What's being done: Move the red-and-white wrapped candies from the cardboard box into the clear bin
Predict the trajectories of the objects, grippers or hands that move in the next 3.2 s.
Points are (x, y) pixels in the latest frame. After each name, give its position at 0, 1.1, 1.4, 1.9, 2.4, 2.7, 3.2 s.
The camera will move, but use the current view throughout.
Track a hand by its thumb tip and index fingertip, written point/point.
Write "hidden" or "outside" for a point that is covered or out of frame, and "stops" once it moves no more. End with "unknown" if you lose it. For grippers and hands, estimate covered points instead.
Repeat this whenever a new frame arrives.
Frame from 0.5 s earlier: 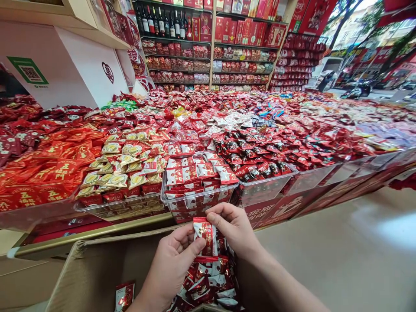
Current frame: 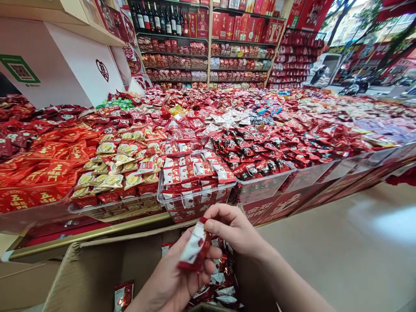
red-and-white wrapped candy: (195, 246) (197, 250) (190, 218) (185, 151) (201, 163) stops
left hand: (198, 236)/(208, 227) (202, 249)/(199, 220) (191, 222)/(178, 195) (193, 157)/(184, 140) (207, 163)/(199, 155) (207, 165)/(201, 158) (205, 160)/(199, 155)
right hand: (207, 224)/(203, 225) (200, 231)/(200, 234) (208, 221)/(207, 224) (202, 243)/(201, 247) (205, 249)/(201, 249) (205, 252)/(200, 251) (204, 253)/(200, 251)

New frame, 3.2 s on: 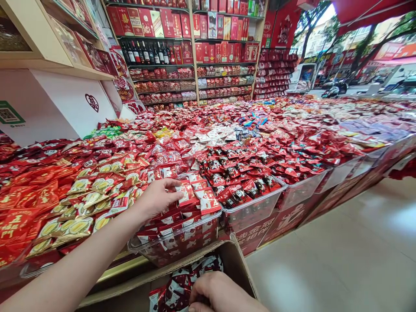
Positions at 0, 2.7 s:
left hand: (186, 192)/(182, 184) (159, 311)/(166, 309)
right hand: outside/(188, 309) (170, 287)/(181, 307)

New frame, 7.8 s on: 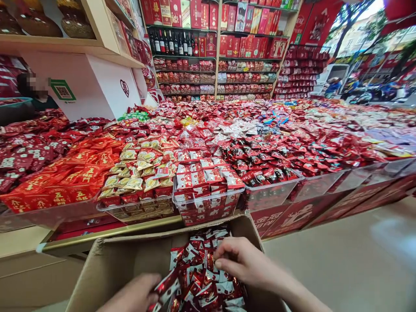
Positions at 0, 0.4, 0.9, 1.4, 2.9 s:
red-and-white wrapped candy: (166, 288) (194, 249) (194, 241) (200, 250) (196, 189)
left hand: (171, 286)/(171, 288) (191, 263)/(197, 264) (203, 257)/(205, 270) (205, 266)/(205, 280) (184, 191)/(189, 189)
right hand: (218, 259)/(215, 257) (202, 237)/(205, 248) (204, 232)/(206, 244) (210, 243)/(208, 238) (209, 188)/(207, 185)

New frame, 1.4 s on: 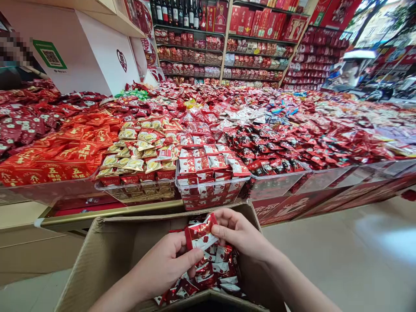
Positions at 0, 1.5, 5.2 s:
red-and-white wrapped candy: (202, 234) (200, 174) hidden
left hand: (207, 250)/(206, 263) (187, 175)/(191, 174) unknown
right hand: (213, 228)/(210, 224) (213, 173)/(212, 170) (235, 165)/(233, 153)

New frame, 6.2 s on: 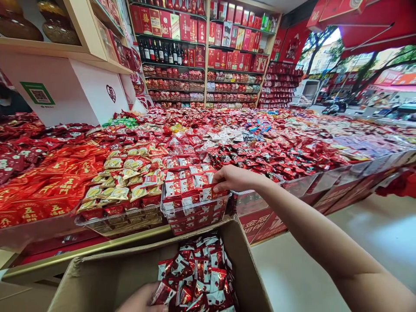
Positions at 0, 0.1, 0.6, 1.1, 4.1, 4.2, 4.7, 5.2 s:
red-and-white wrapped candy: hidden (165, 286) (171, 264) (181, 253) (171, 177) (171, 179) hidden hidden
right hand: (217, 191)/(216, 192) (216, 190)/(215, 191) (213, 193)/(214, 192) (189, 244)/(193, 247) (179, 182)/(179, 186) (179, 181)/(178, 185) (205, 234)/(204, 238) (228, 258)/(225, 261)

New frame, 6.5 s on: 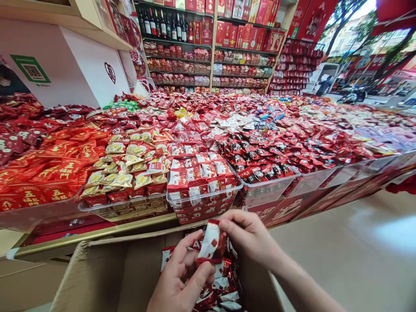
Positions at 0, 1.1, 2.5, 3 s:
red-and-white wrapped candy: (212, 243) (190, 164) hidden hidden
left hand: (208, 260)/(201, 234) (181, 187)/(184, 181) unknown
right hand: (223, 217)/(221, 226) (194, 167)/(189, 168) (209, 272)/(205, 275) (214, 271)/(211, 278)

